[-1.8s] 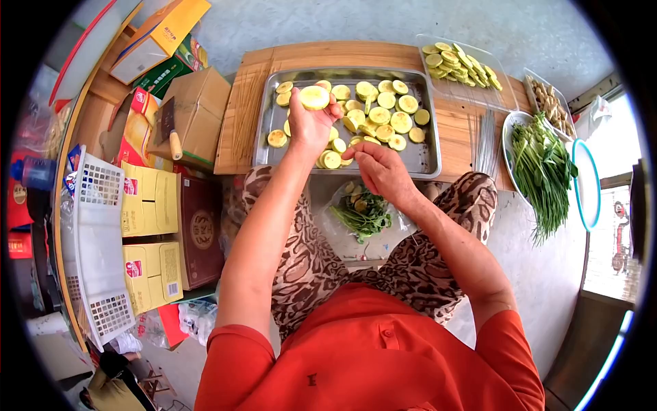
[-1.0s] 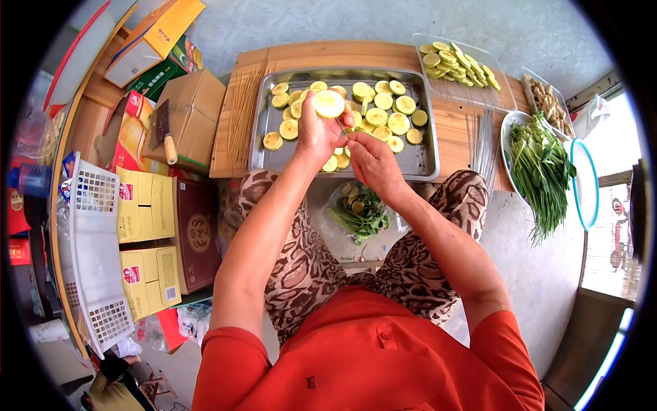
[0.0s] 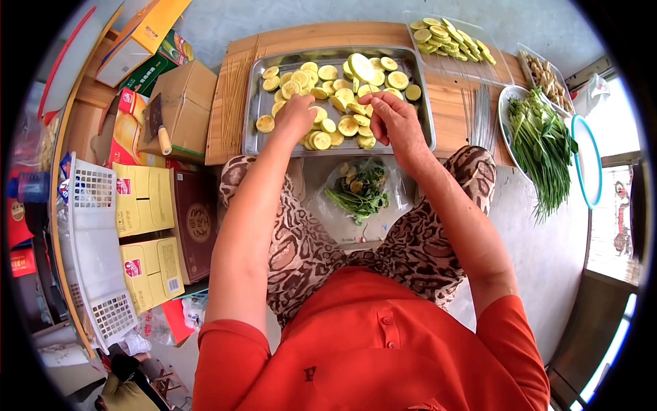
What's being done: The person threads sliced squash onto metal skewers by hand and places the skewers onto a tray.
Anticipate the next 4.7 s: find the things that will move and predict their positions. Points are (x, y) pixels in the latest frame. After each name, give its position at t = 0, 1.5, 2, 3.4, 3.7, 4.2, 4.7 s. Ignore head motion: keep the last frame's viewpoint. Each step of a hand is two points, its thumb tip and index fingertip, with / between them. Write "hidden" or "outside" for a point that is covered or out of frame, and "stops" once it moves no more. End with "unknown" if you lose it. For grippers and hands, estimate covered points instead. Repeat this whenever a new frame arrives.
metal skewer: (368, 86) (325, 116) (326, 117) (329, 110) (319, 111) stops
round squash slice: (361, 68) (320, 104) (321, 105) (320, 95) (308, 95) stops
round squash slice: hidden (288, 73) (290, 73) (303, 73) (290, 73) stops
left hand: (311, 110)/(310, 100) (274, 70)/(297, 63) (276, 69)/(297, 62) (290, 69)/(315, 61) (281, 69)/(300, 61) stops
right hand: (376, 100)/(363, 107) (346, 132)/(340, 141) (347, 132)/(341, 142) (342, 124)/(334, 132) (335, 129)/(329, 136) (333, 125)/(329, 130) (328, 120)/(323, 127)

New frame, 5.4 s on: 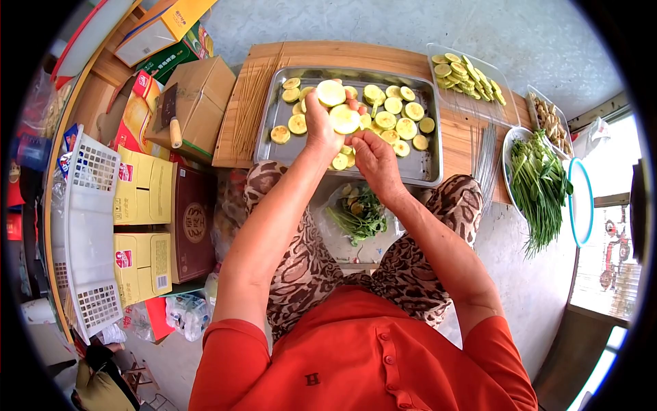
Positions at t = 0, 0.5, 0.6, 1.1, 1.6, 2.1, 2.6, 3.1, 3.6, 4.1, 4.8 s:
metal skewer: (351, 133) (344, 130) (344, 130) (360, 119) (341, 128) (380, 115) (487, 98) (513, 89) (501, 109) hidden hidden
round squash slice: (344, 119) (331, 108) (332, 110) (351, 95) (320, 101) (360, 84) (478, 69) (512, 78) hidden hidden hidden
round squash slice: (331, 92) (317, 82) (316, 84) (340, 68) (303, 82) (342, 67) (470, 55) (509, 68) hidden hidden hidden
left hand: (321, 89)/(343, 85) (297, 76)/(323, 75) (290, 78)/(321, 73) (298, 78)/(321, 74) (285, 80)/(314, 76) (307, 83)/(321, 88) (323, 80)/(336, 85) (337, 79)/(349, 85) (348, 80)/(361, 89) (349, 91)/(358, 97) (348, 91)/(356, 96)
right hand: (354, 141)/(348, 146) (357, 143)/(348, 148) (359, 144)/(350, 148) (372, 137)/(361, 139) (369, 155)/(360, 158) (410, 143)/(398, 146) (501, 121)/(491, 120) (518, 105)/(514, 106) (514, 125)/(514, 123) (481, 178)/(487, 181) (494, 179)/(492, 180)

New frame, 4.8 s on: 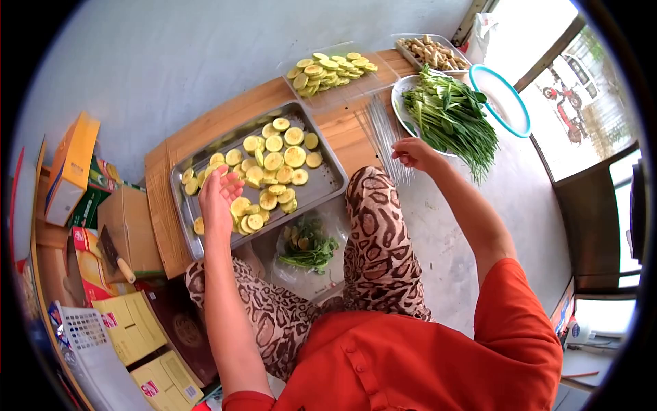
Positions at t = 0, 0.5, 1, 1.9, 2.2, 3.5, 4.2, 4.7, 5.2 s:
metal skewer: (384, 132) (309, 127) (260, 169) (239, 197) (235, 199) (224, 211) (223, 212) (226, 207) (235, 196)
round squash slice: hidden hidden hidden (202, 189) (200, 184) (189, 186) (193, 186) (202, 185) (222, 184)
left hand: (216, 171)/(227, 167) (212, 178)/(222, 175) (235, 209)/(223, 201) (194, 188)/(201, 183) (197, 189)/(196, 178) (175, 191)/(189, 173) (179, 189)/(191, 172) (189, 184)/(201, 169) (210, 182)/(225, 167)
right hand: (395, 146)/(394, 149) (324, 116)/(317, 123) (283, 162)/(281, 167) (271, 191)/(269, 202) (267, 198)/(263, 207) (257, 216)/(256, 226) (256, 217)/(254, 226) (251, 214)/(251, 222) (247, 204)/(246, 210)

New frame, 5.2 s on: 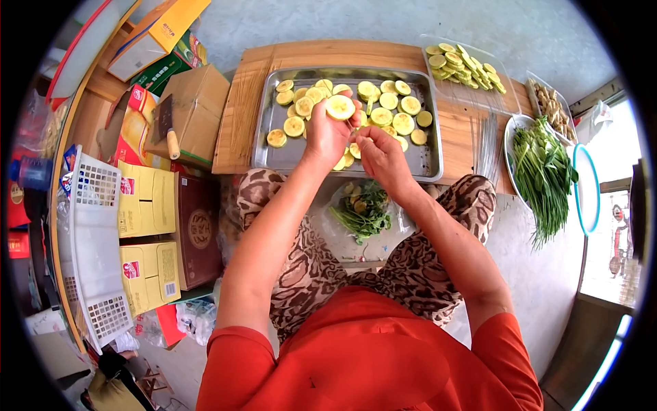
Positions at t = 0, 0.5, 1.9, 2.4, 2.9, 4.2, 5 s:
metal skewer: (349, 125) (398, 106) (370, 128) (352, 147) stops
round squash slice: (340, 107) (393, 86) (362, 109) (342, 132) stops
round squash slice: hidden hidden (310, 100) (296, 93) (296, 94) (299, 94) (312, 95)
left hand: (326, 98)/(350, 93) (322, 94)/(333, 96) (291, 82)/(318, 82) (277, 76)/(305, 67) (277, 75)/(305, 66) (282, 76)/(305, 64) (292, 83)/(324, 76)
right hand: (358, 140)/(353, 145) (406, 117)/(397, 121) (386, 138)/(378, 146) (373, 156)/(365, 166) (371, 158)/(363, 168) stops

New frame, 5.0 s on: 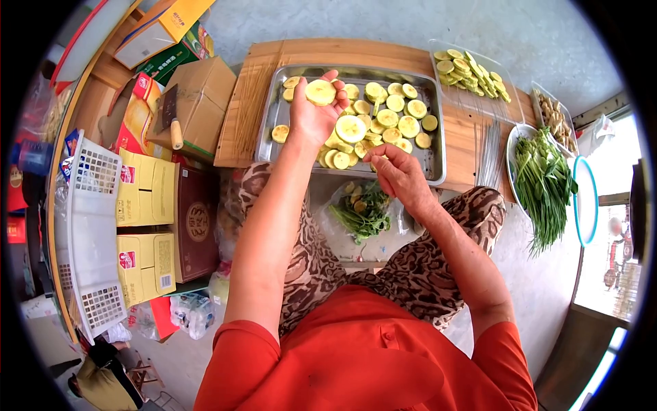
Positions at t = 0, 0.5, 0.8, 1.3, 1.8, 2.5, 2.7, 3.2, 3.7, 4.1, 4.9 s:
metal skewer: (357, 144) (356, 141) (355, 141) (341, 134) (361, 124) (494, 92) (494, 89) hidden hidden hidden hidden
metal skewer: hidden hidden hidden hidden hidden hidden hidden hidden hidden (493, 153) (496, 110)
round squash slice: (350, 128) (348, 124) (346, 122) (327, 112) (335, 97) (472, 64) (466, 65) (464, 65) hidden hidden hidden
round squash slice: (320, 92) (327, 94) (328, 96) (306, 89) (317, 82) (458, 53) (450, 55) (447, 54) hidden hidden hidden
left hand: (303, 79)/(335, 74) (311, 80)/(341, 78) (312, 81)/(344, 80) (275, 81)/(319, 69) (273, 83)/(305, 80) (283, 74)/(309, 73) (293, 68)/(320, 70) (297, 65)/(327, 69) (285, 83)/(317, 83) (294, 80)/(322, 83) (312, 91)/(323, 93)
right hand: (375, 157)/(369, 165) (370, 155)/(364, 160) (367, 152)/(362, 158) (362, 155)/(358, 160) (385, 148)/(379, 152) (511, 107)/(504, 108) (510, 102)/(506, 103) (518, 119)/(522, 115) (485, 174)/(489, 178) (489, 174)/(488, 175) (510, 120)/(504, 119)

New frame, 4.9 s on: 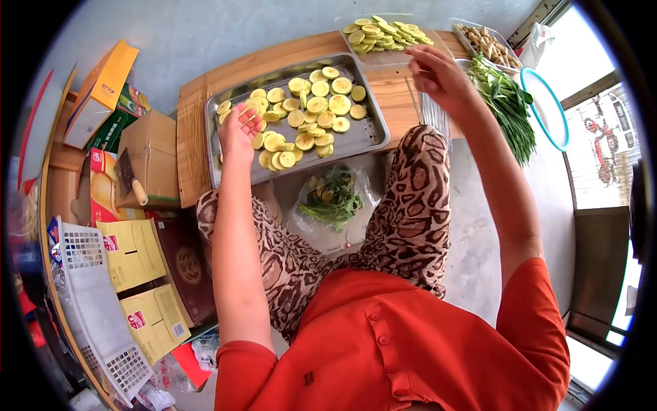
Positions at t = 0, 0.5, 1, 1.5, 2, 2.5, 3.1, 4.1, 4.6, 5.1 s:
metal skewer: (395, 52) (322, 95) (323, 101) (319, 106) (313, 108) (272, 136) (267, 143) (268, 139) (268, 135) (270, 132)
round squash slice: hidden hidden (273, 140) (275, 141) (273, 120) (235, 115) (230, 118) (238, 114) (244, 111) (246, 109)
left hand: (234, 109)/(245, 106) (279, 132)/(275, 133) (269, 143)/(268, 135) (272, 146)/(267, 138) (265, 119)/(263, 120) (218, 110)/(232, 103) (213, 120)/(227, 106) (225, 111)/(235, 102) (229, 108)/(240, 98) (234, 104)/(246, 95)
right hand: (413, 55)/(407, 57) (341, 96)/(339, 100) (345, 100)/(342, 104) (341, 105)/(338, 111) (338, 109)/(335, 117) (308, 146)/(304, 155) (306, 153)/(302, 160) (299, 153)/(295, 159) (293, 147)/(290, 154) (292, 142)/(288, 148)

